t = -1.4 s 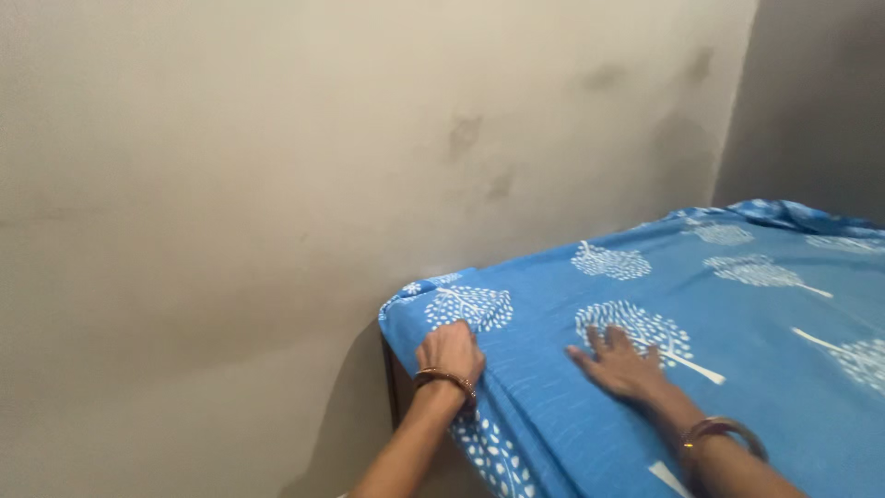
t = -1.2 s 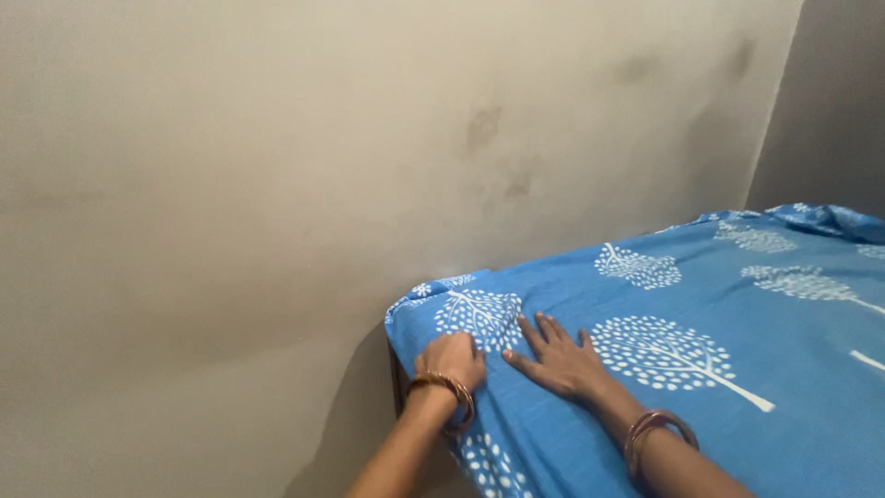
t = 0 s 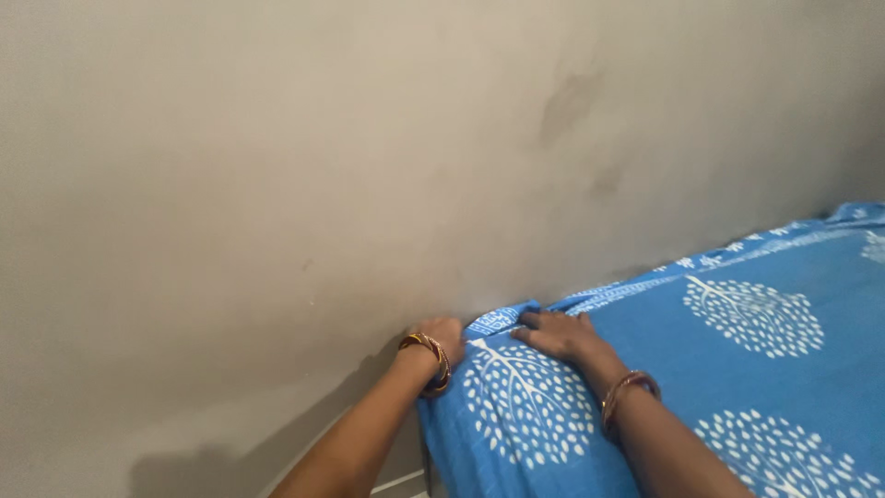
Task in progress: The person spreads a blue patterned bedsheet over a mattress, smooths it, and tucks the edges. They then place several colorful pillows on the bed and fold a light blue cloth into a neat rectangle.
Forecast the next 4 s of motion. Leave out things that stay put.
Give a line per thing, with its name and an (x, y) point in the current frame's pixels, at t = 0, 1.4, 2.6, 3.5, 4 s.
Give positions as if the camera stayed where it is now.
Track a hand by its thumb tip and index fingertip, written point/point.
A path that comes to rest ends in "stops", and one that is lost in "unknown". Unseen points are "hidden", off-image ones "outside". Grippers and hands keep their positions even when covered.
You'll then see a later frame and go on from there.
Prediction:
blue bedsheet with white tree pattern: (691, 373) outside outside outside outside
left hand: (462, 342)/(452, 340) (704, 378)/(658, 334) (849, 400)/(800, 335) outside outside
right hand: (515, 334)/(521, 322) (754, 428)/(773, 378) (882, 429)/(877, 384) outside outside

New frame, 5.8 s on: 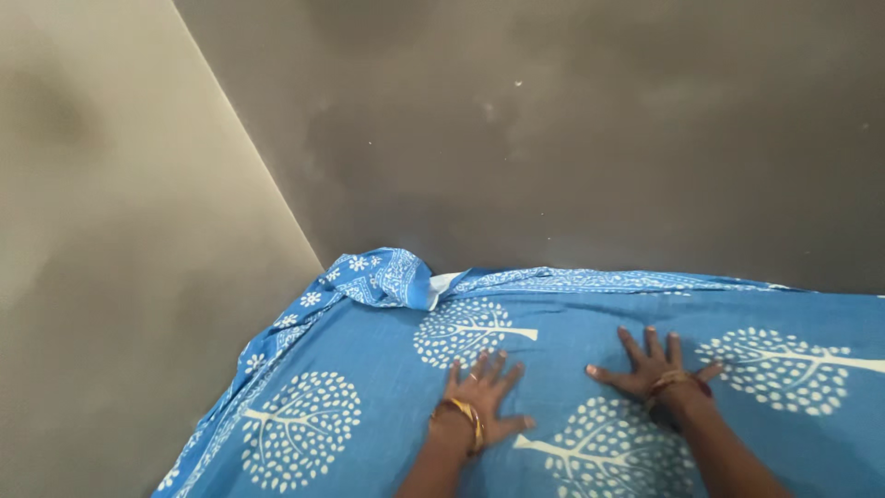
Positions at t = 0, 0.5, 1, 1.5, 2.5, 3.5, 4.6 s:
blue bedsheet with white tree pattern: (532, 387) (494, 371) (477, 371) (448, 381) (476, 368) (460, 406) (484, 410)
left hand: (534, 432)/(519, 366) (447, 346)/(423, 316) (425, 337)/(417, 321) (414, 350)/(407, 333) (422, 342)/(393, 304) (382, 319)/(391, 311) (410, 395)/(424, 410)
right hand: (589, 378)/(626, 333) (604, 342)/(635, 324) (610, 339)/(645, 327) (634, 392)/(635, 368) (595, 359)/(607, 332) (468, 355)/(476, 344) (378, 350)/(379, 328)

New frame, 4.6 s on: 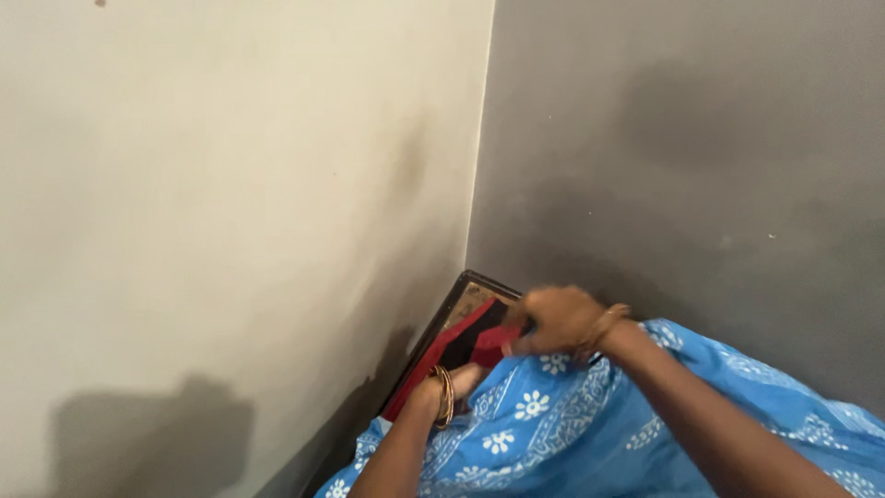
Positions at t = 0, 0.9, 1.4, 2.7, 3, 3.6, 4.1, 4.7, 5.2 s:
blue bedsheet with white tree pattern: (588, 429) (601, 438) (541, 429) (544, 373) (538, 366) (538, 343) (520, 334) (532, 341) (543, 344)
left hand: (493, 375)/(501, 392) (467, 378)/(482, 409) (396, 338)/(392, 367) (396, 351)/(388, 363) (430, 328)/(404, 320) (439, 263)/(436, 265) (432, 249)/(425, 250) (519, 272)/(503, 254) (509, 262)/(499, 248)
right hand: (523, 347)/(518, 320) (502, 354)/(500, 327) (500, 347)/(529, 345) (502, 307)/(512, 277) (525, 347)/(542, 315) (590, 280)/(601, 273) (542, 274)/(557, 264) (533, 272)/(542, 267) (518, 313)/(527, 284)

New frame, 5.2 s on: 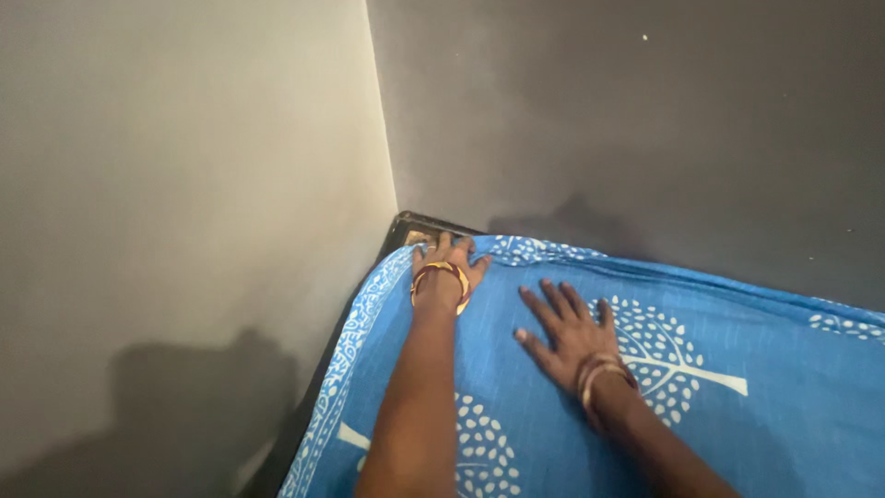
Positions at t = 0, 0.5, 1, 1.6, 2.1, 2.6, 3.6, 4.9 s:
blue bedsheet with white tree pattern: (567, 380) (527, 418) (525, 477) outside outside outside outside outside
left hand: (492, 261)/(472, 244) (500, 458)/(467, 380) (483, 423)/(463, 363) outside outside outside outside unknown
right hand: (519, 339)/(524, 291) (503, 319)/(518, 290) (488, 463)/(483, 397) (504, 468)/(506, 404) outside outside outside unknown

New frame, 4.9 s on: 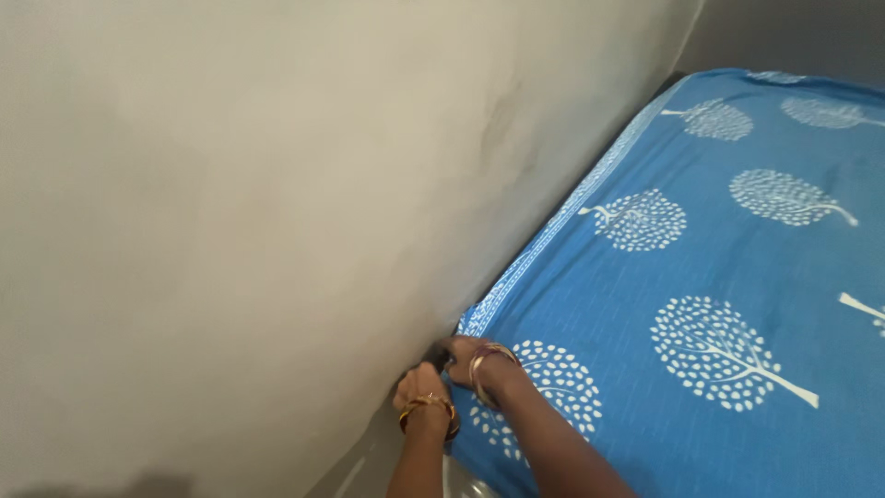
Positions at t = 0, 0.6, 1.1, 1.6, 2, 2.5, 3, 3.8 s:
blue bedsheet with white tree pattern: (691, 290) (858, 345) outside outside outside outside outside outside
left hand: (427, 377)/(429, 379) (642, 380)/(610, 331) (802, 492)/(773, 411) outside outside outside unknown
right hand: (452, 367)/(435, 350) (648, 382)/(658, 343) outside/(863, 449) outside unknown

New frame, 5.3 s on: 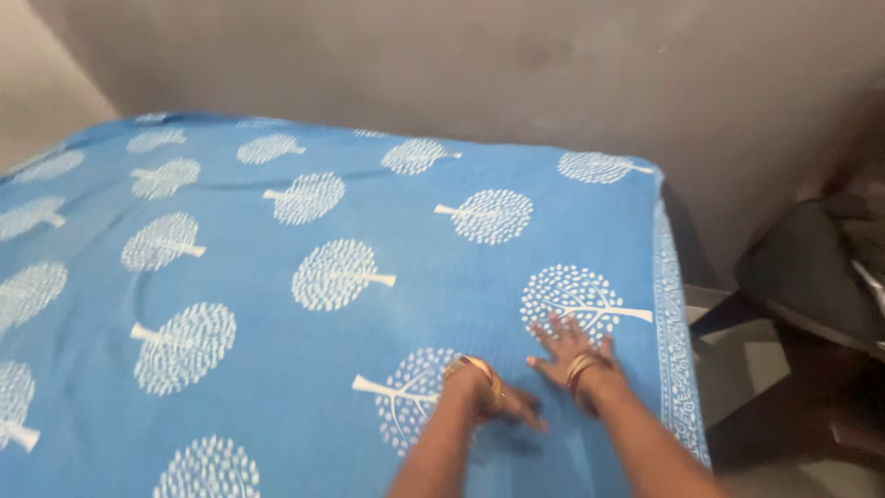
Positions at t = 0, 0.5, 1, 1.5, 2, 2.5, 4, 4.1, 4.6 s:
blue bedsheet with white tree pattern: (346, 304) (274, 299) (250, 306) (246, 276) (217, 275) (211, 240) (119, 254) (123, 245) (135, 263)
left hand: (538, 431)/(532, 412) (497, 406)/(445, 340) (486, 381)/(450, 347) (425, 335)/(408, 335) (390, 293)/(361, 288) (366, 224)/(326, 222) (338, 204)/(317, 187) (325, 190)/(294, 176) (320, 177)/(295, 167)
right hand: (528, 362)/(532, 323) (487, 366)/(485, 317) (476, 338)/(484, 316) (471, 307)/(472, 295) (411, 259)/(401, 248) (375, 212)/(360, 199) (323, 155)/(324, 151) (326, 159)/(327, 159) (273, 180)/(284, 165)

